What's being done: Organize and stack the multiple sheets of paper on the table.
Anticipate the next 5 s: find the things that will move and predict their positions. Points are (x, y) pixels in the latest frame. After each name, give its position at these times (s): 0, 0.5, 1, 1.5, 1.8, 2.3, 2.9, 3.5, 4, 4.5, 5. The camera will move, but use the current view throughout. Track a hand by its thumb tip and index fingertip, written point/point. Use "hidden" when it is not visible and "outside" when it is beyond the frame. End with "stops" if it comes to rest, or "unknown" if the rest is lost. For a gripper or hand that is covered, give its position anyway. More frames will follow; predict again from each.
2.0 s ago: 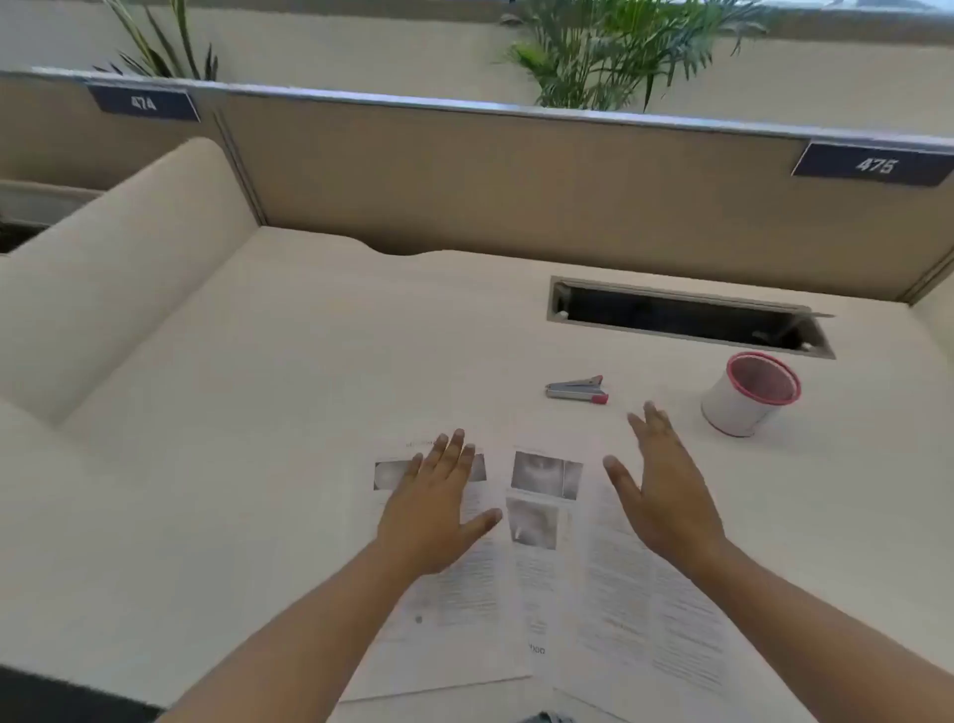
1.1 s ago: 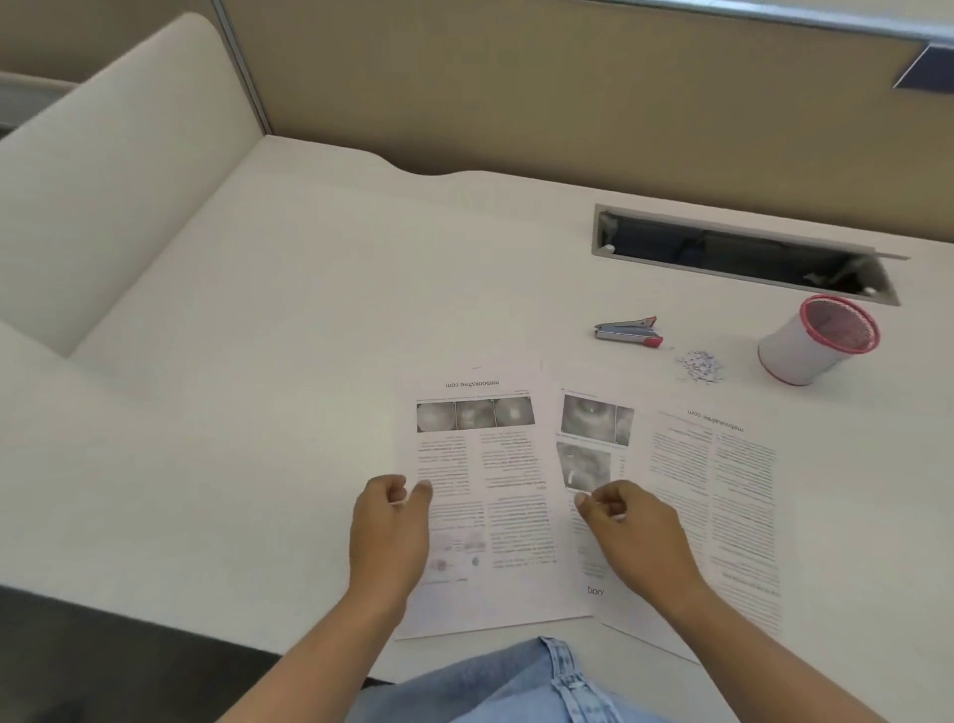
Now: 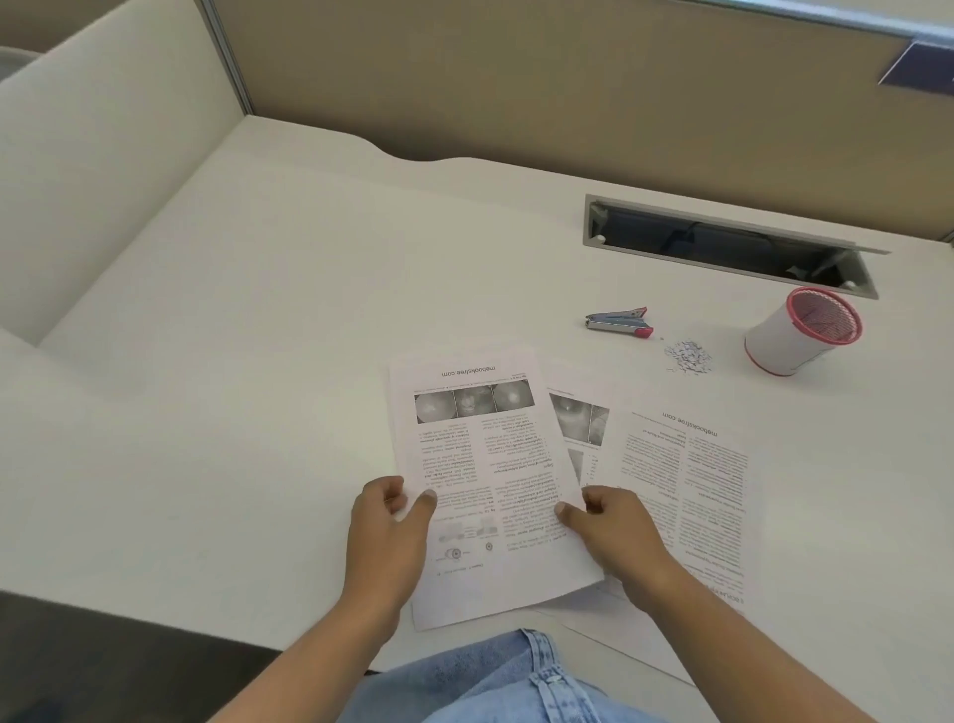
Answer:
printed sheet with a row of three round photos: (486, 480) (557, 485) (535, 502) (546, 499) (546, 489) (516, 462) (548, 466) hidden hidden hidden hidden
printed sheet with only text columns: (678, 529) (678, 529) (678, 529) (705, 517) (713, 520) (807, 466) (659, 474) (663, 458) (668, 476) (685, 474) (733, 484)
printed sheet with eye photos and a text box: (593, 474) (593, 474) (593, 474) (593, 474) (593, 474) (593, 474) (593, 474) (593, 474) (593, 474) (593, 474) (575, 501)
left hand: (424, 489)/(404, 475) (480, 472)/(500, 467) (480, 481)/(493, 467) (491, 477)/(504, 463) (491, 467)/(502, 455) (463, 443)/(477, 430) (591, 454)/(603, 441) (589, 450)/(601, 430) (524, 443)/(510, 439) (560, 487)/(485, 458) (577, 517)/(514, 474)
right hand: (557, 504)/(555, 512) (657, 522)/(631, 523) (734, 551)/(758, 512) (742, 564)/(800, 544) (774, 559)/(785, 561) (900, 528)/(889, 516) (747, 504)/(750, 488) (751, 494)/(734, 477) (752, 502)/(734, 489) (768, 505)/(752, 494) (816, 524)/(797, 513)

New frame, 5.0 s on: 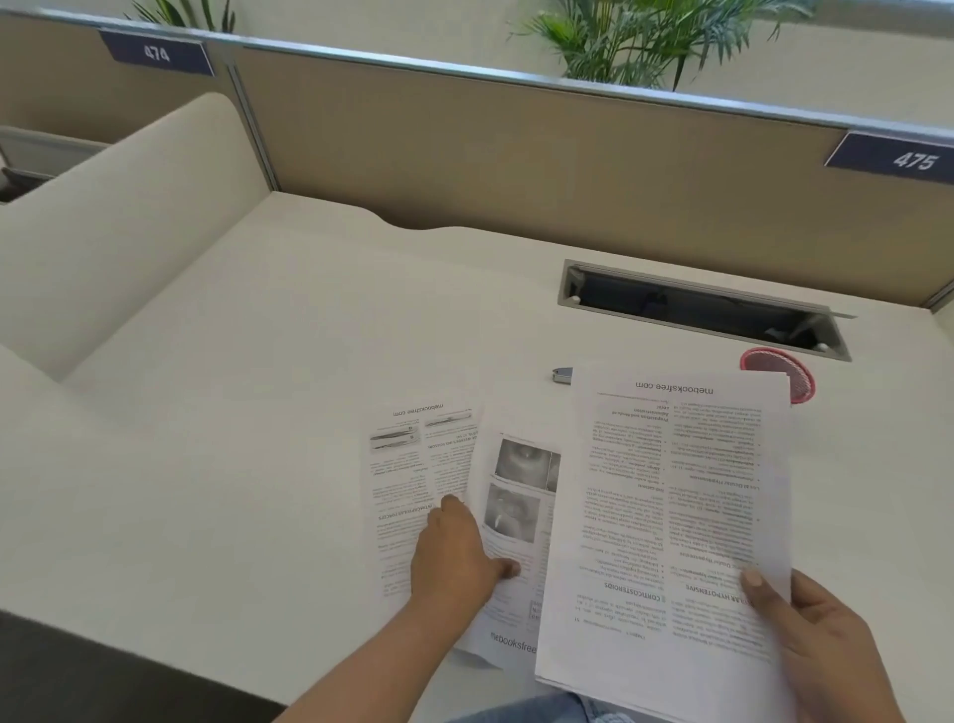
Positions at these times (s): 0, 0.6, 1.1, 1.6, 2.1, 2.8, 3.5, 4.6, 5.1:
printed sheet with only text columns: (671, 537) (682, 542) (717, 525) hidden hidden hidden hidden hidden hidden
printed sheet with eye photos and a text box: (522, 549) (512, 476) (653, 476) (645, 505) (647, 502) (613, 509) (600, 519) (617, 478) (574, 594)
printed sheet with pictures of thin instruments: (417, 507) (417, 507) (417, 507) (417, 507) (417, 507) (417, 507) (409, 518) (372, 411) (535, 391)
left hand: (522, 565)/(464, 519) (450, 457)/(447, 472) (514, 451)/(511, 433) (547, 459)/(522, 438) (532, 442)/(540, 461) (517, 437)/(514, 481) (398, 455)/(325, 403) (368, 322)/(384, 318) (493, 324)/(493, 324)
right hand: (735, 579)/(724, 568) (749, 589)/(737, 575) (702, 560)/(692, 550) (691, 537)/(671, 524) (698, 569)/(657, 531) (676, 550)/(656, 524) (682, 573)/(670, 555) (686, 511)/(678, 492) (647, 479)/(630, 468)

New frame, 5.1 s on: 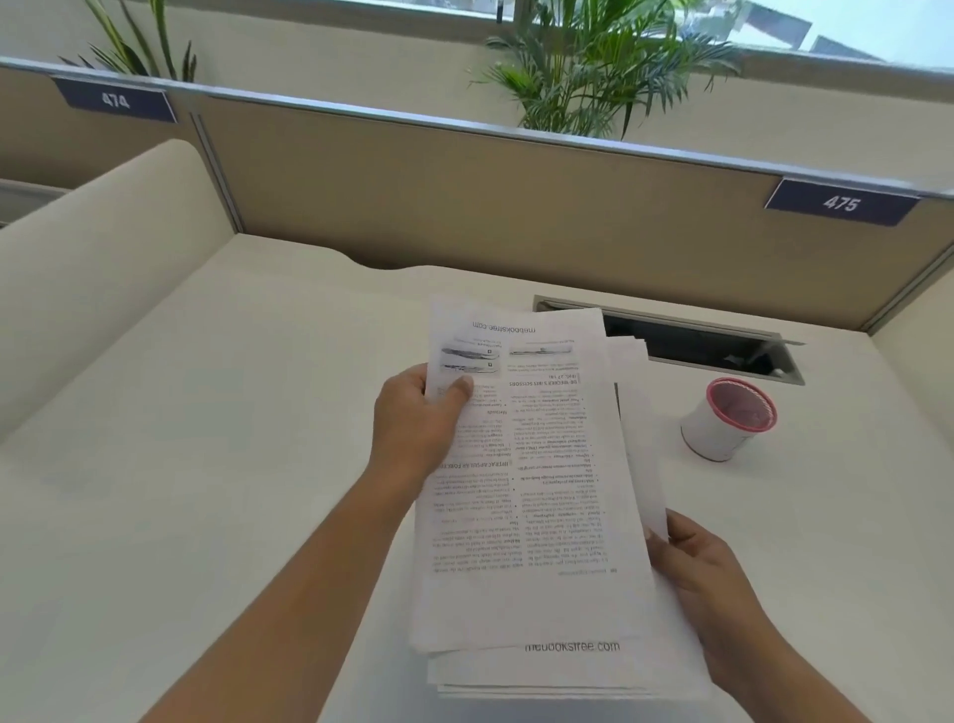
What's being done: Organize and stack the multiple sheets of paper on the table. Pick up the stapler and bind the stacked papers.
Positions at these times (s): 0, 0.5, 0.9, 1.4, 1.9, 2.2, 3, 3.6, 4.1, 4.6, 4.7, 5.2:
printed sheet with pictures of thin instruments: (528, 470) (561, 495) (595, 431) (624, 445) (620, 455) (623, 461) (629, 471) (603, 481) (553, 543) (536, 548) stops
left hand: (472, 372)/(471, 371) (505, 445)/(508, 431) (559, 439)/(540, 391) (571, 409)/(574, 391) (534, 377)/(568, 379) (572, 429)/(592, 406) (575, 452)/(582, 424) (547, 453)/(560, 438) (502, 449)/(507, 438) (495, 455)/(504, 448) stops
right hand: (631, 523)/(614, 511) (657, 498)/(622, 497) (655, 478)/(636, 450) (673, 453)/(669, 423) (670, 454)/(672, 409) (659, 469)/(665, 416) (647, 494)/(656, 436) (662, 489)/(648, 474) (601, 536)/(589, 528) (600, 443)/(602, 428) (590, 428)/(588, 402) (574, 403)/(576, 390)

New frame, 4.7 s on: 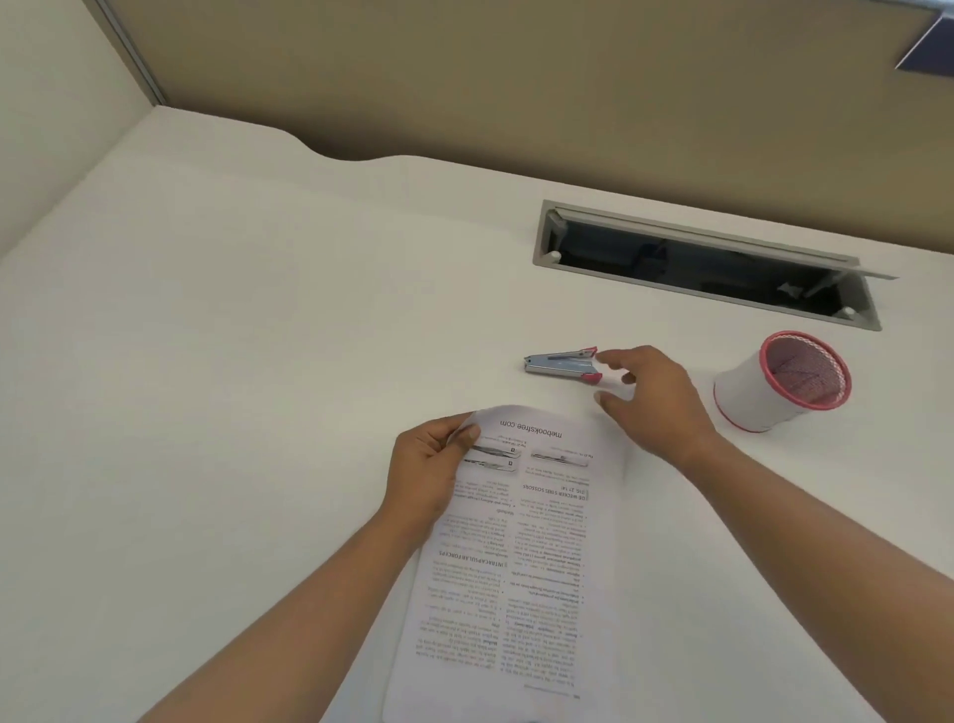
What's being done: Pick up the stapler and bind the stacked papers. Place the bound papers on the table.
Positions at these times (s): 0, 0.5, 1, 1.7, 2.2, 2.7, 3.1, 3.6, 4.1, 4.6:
printed sheet with pictures of thin instruments: (513, 558) (512, 554) (511, 560) (510, 564) (510, 565) (510, 563) (513, 562) (522, 545) (520, 551) outside
small silver and pink stapler: (563, 365) (562, 348) (540, 396) (501, 424) (498, 426) (515, 412) (567, 341) (569, 330) (568, 338) (568, 338)
left hand: (474, 428)/(483, 419) (475, 430)/(486, 420) (476, 437)/(478, 426) (476, 437)/(478, 434) (478, 436)/(478, 432) (479, 439)/(478, 435) (478, 439)/(477, 437) (478, 439)/(478, 439) (486, 440)/(487, 418) (549, 606)/(581, 617)
right hand: (599, 392)/(599, 356) (580, 360)/(586, 342) (521, 418)/(517, 388) (486, 446)/(476, 416) (479, 437)/(479, 425) (497, 430)/(498, 408) (575, 355)/(565, 326) (591, 345)/(588, 313) (602, 382)/(603, 366) (668, 701)/(596, 631)

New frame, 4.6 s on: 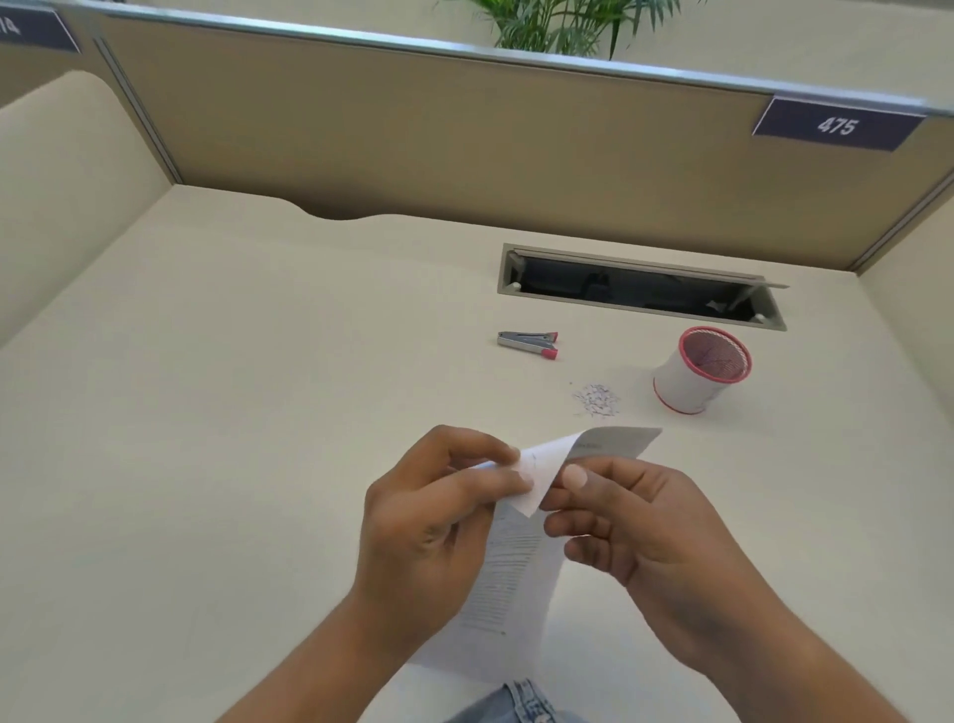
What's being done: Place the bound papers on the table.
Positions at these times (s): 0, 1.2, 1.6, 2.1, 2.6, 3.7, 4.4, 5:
printed sheet with pictures of thin instruments: (514, 555) (554, 580) (511, 625) (496, 605) (503, 561) (521, 486) (450, 421) (403, 334)
left hand: (499, 464)/(519, 467) (523, 515)/(544, 519) (537, 506)/(546, 504) (517, 487)/(546, 496) (500, 496)/(515, 499) (481, 496)/(492, 536) (332, 322)/(316, 308) (346, 373)/(346, 359)
right hand: (566, 483)/(536, 492) (599, 562)/(546, 526) (625, 540)/(571, 541) (602, 510)/(593, 502) (555, 498)/(611, 444) (533, 565)/(555, 566) (483, 489)/(494, 468) (462, 373)/(458, 368)

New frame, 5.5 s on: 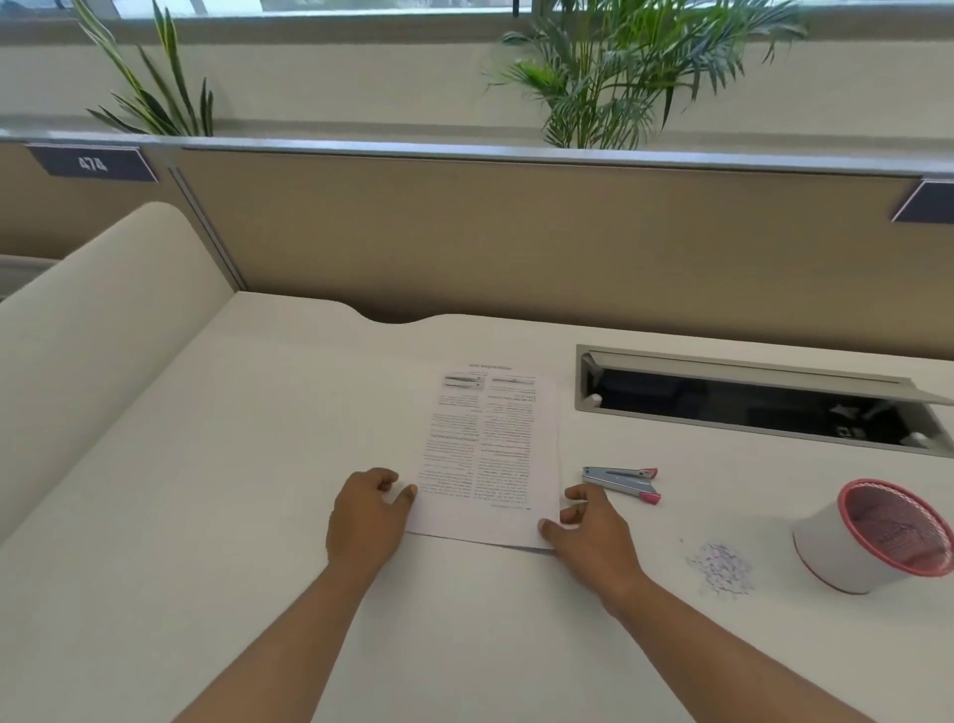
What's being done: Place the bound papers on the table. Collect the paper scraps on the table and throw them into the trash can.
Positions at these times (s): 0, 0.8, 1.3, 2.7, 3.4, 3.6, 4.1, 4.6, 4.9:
bunch of tiny paper scraps: (723, 568) (723, 568) (725, 562) (778, 561) (891, 530) (896, 540) (896, 540) hidden hidden
left hand: (410, 487)/(395, 477) (603, 650)/(569, 579) (599, 643)/(568, 588) stops
right hand: (540, 520)/(564, 495) (729, 694)/(732, 670) (720, 578)/(718, 526) (769, 562)/(772, 554) (902, 520)/(892, 518) (921, 513)/(870, 500) (919, 506)/(879, 504) (803, 533)/(770, 517) (703, 550)/(717, 510)

